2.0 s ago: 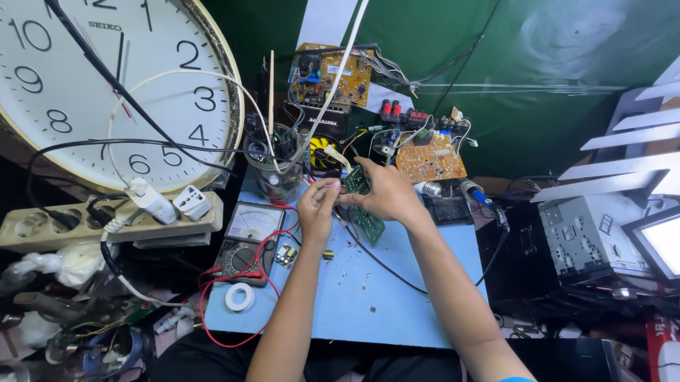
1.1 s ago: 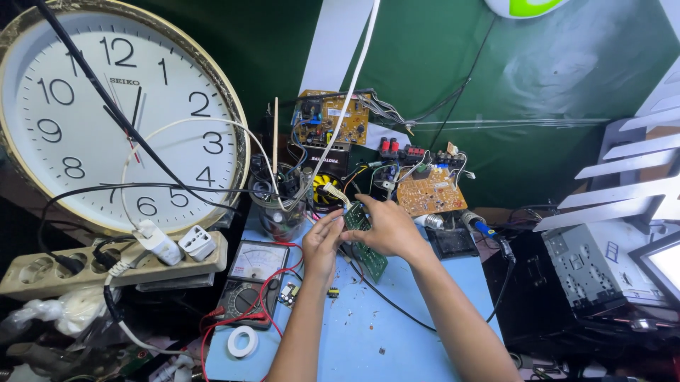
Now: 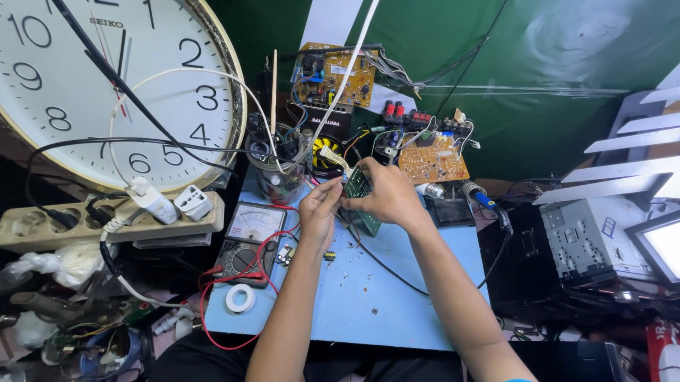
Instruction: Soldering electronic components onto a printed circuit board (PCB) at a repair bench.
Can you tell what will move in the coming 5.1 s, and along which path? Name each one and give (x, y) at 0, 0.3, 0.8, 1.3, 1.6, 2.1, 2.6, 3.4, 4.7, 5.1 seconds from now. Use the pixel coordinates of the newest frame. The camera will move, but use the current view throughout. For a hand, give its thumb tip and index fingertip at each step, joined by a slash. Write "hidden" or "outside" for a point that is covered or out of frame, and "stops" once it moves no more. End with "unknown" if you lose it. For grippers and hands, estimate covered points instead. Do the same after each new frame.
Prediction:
green and brown circuit board with yellow transformer: (362, 202) (365, 206) (363, 211) (365, 216) (370, 220) (372, 218) (376, 223) (363, 199) (348, 187) (347, 187)
left hand: (339, 184)/(340, 177) (337, 182)/(334, 173) (348, 187)/(332, 177) (344, 184)/(337, 178) (353, 189)/(348, 175) (354, 186)/(341, 172) (342, 188)/(345, 173) (365, 192)/(357, 181) (333, 183)/(333, 180) (334, 180)/(333, 176)
right hand: (347, 205)/(360, 165) (348, 213)/(356, 173) (349, 222)/(353, 179) (348, 218)/(355, 181) (345, 215)/(359, 181) (348, 212)/(359, 179) (355, 181)/(356, 175) (373, 159)/(373, 159) (389, 156)/(391, 149) (372, 189)/(372, 192)

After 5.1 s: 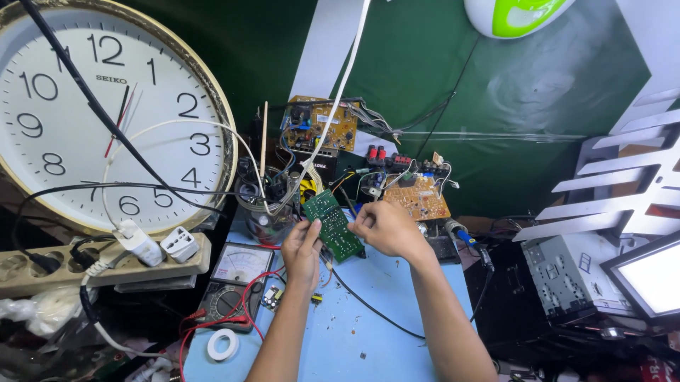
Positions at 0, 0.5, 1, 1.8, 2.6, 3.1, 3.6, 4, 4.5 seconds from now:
green and brown circuit board with yellow transformer: (333, 226) (321, 239) (321, 237) (317, 235) (318, 235) (319, 232) (331, 232) stops
small wooden-handled brush: hidden hidden hidden hidden hidden (353, 256) (369, 208) (369, 214) (364, 210)
left hand: (320, 220)/(320, 216) (309, 222)/(314, 219) (307, 220)/(313, 223) (304, 220)/(310, 224) (306, 221)/(309, 229) (306, 220)/(310, 226) (319, 223)/(319, 227) (320, 224)/(321, 224) (319, 221)/(323, 221)
right hand: (356, 229)/(356, 231) (356, 234)/(350, 232) (335, 249)/(332, 244) (334, 261)/(336, 249) (358, 269)/(339, 262) (359, 256)/(359, 259) (379, 192)/(377, 194) (365, 186)/(367, 201) (358, 203)/(372, 168)

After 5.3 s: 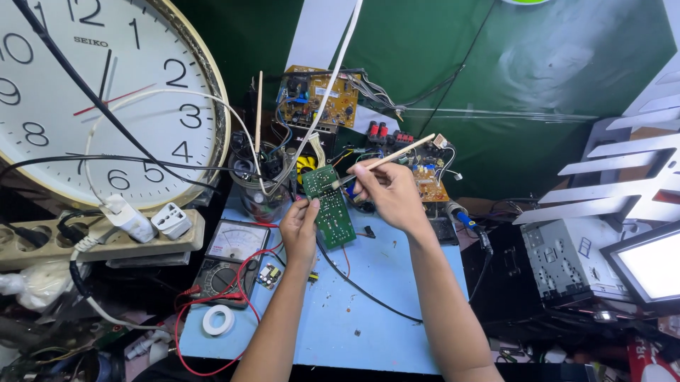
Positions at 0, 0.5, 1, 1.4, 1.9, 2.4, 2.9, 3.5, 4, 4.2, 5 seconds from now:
small wooden-handled brush: (385, 159) (381, 171) (375, 176) (381, 171) (383, 171) (382, 171) (384, 171) (379, 173) (381, 173) (380, 173) (373, 178)
right hand: (357, 166)/(350, 173) (356, 169)/(347, 165) (352, 183)/(348, 180) (355, 178)/(350, 178) (355, 175)/(351, 176) (354, 177)/(350, 175) (352, 174)/(350, 174) (352, 174)/(347, 172) (353, 171)/(347, 170) (352, 172)/(347, 171) (348, 181)/(344, 184)

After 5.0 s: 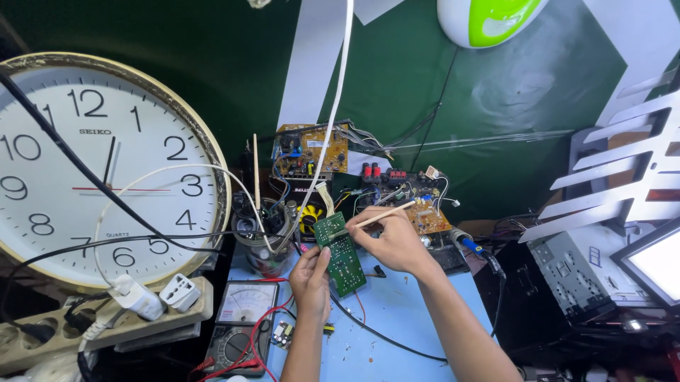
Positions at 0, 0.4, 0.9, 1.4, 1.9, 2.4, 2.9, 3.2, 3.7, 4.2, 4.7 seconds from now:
green and brown circuit board with yellow transformer: (340, 255) (341, 255) (342, 252) (345, 256) (352, 254) (363, 254) (358, 248) (355, 248) (351, 247) (346, 245) (341, 244)
small wooden-handled brush: (374, 220) (375, 216) (371, 229) (373, 238) (362, 245) (371, 228) (381, 213) (397, 195) (383, 216) (380, 226) (378, 240)
left hand: (327, 253)/(325, 244) (327, 252)/(325, 242) (356, 263)/(341, 249) (364, 265)/(333, 242) (346, 256)/(332, 236) (347, 257)/(346, 248) (343, 258)/(342, 253) (341, 255)/(338, 250) (337, 254)/(336, 247) (334, 254)/(331, 247) (330, 252)/(325, 246)
right hand: (350, 226)/(347, 229) (350, 223)/(347, 231) (344, 222)/(358, 214) (355, 232)/(358, 216) (362, 228)/(350, 214) (359, 219)/(353, 204) (379, 196)/(370, 201) (381, 196)/(376, 211) (363, 223)/(357, 233) (370, 236)/(362, 246) (369, 248)/(355, 259)

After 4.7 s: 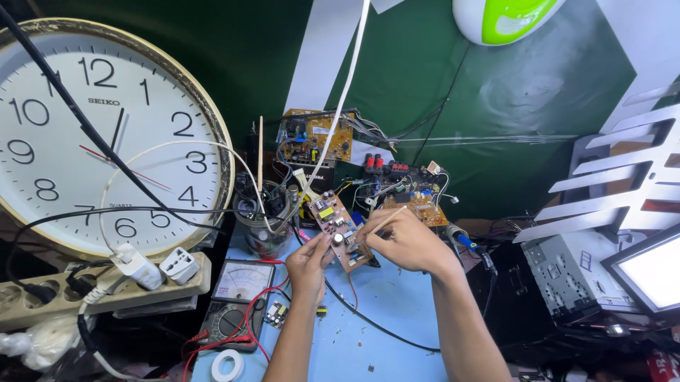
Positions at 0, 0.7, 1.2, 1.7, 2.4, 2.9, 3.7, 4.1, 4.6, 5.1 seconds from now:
small wooden-handled brush: (378, 227) (383, 226) (382, 222) (370, 238) (381, 227) (386, 217) (384, 210) (376, 211) (371, 238) (400, 217)
right hand: (369, 235)/(355, 244) (368, 233)/(356, 236) (368, 232)/(359, 235) (356, 248)/(343, 254) (369, 238)/(360, 244) (372, 223)/(366, 228) (367, 205)/(357, 210) (361, 207)/(349, 209) (344, 224)/(347, 216) (369, 195)/(362, 206)

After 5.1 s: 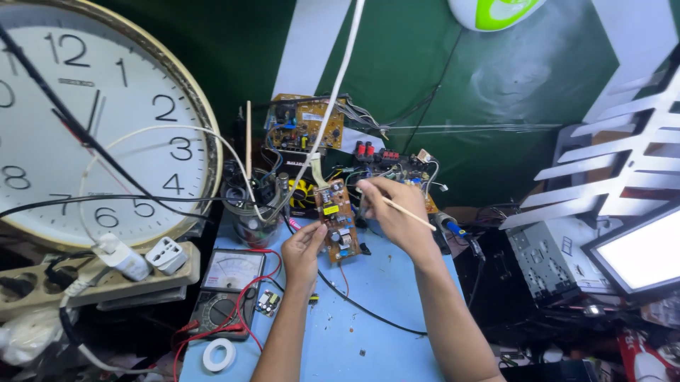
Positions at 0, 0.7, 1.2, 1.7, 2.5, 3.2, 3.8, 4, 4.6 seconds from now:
green and brown circuit board with yellow transformer: (338, 221) (352, 234) (349, 233) (341, 233) (345, 225) (340, 222) stops
small wooden-handled brush: (394, 206) (381, 223) (345, 221) (332, 218) (344, 215) (352, 219) (421, 197) (402, 197) (381, 186)
left hand: (325, 227)/(322, 222) (343, 237)/(341, 230) (338, 233)/(336, 226) (361, 249)/(325, 217) (359, 245)/(323, 212) (348, 237)/(323, 214) (335, 237)/(314, 214) stops
right hand: (363, 182)/(356, 194) (339, 198)/(341, 191) (342, 199)/(350, 189) (344, 192)/(355, 192) (354, 187)/(361, 183) (350, 192)/(354, 184) (376, 176)/(357, 181) (364, 182)/(349, 183) (351, 197)/(353, 189)

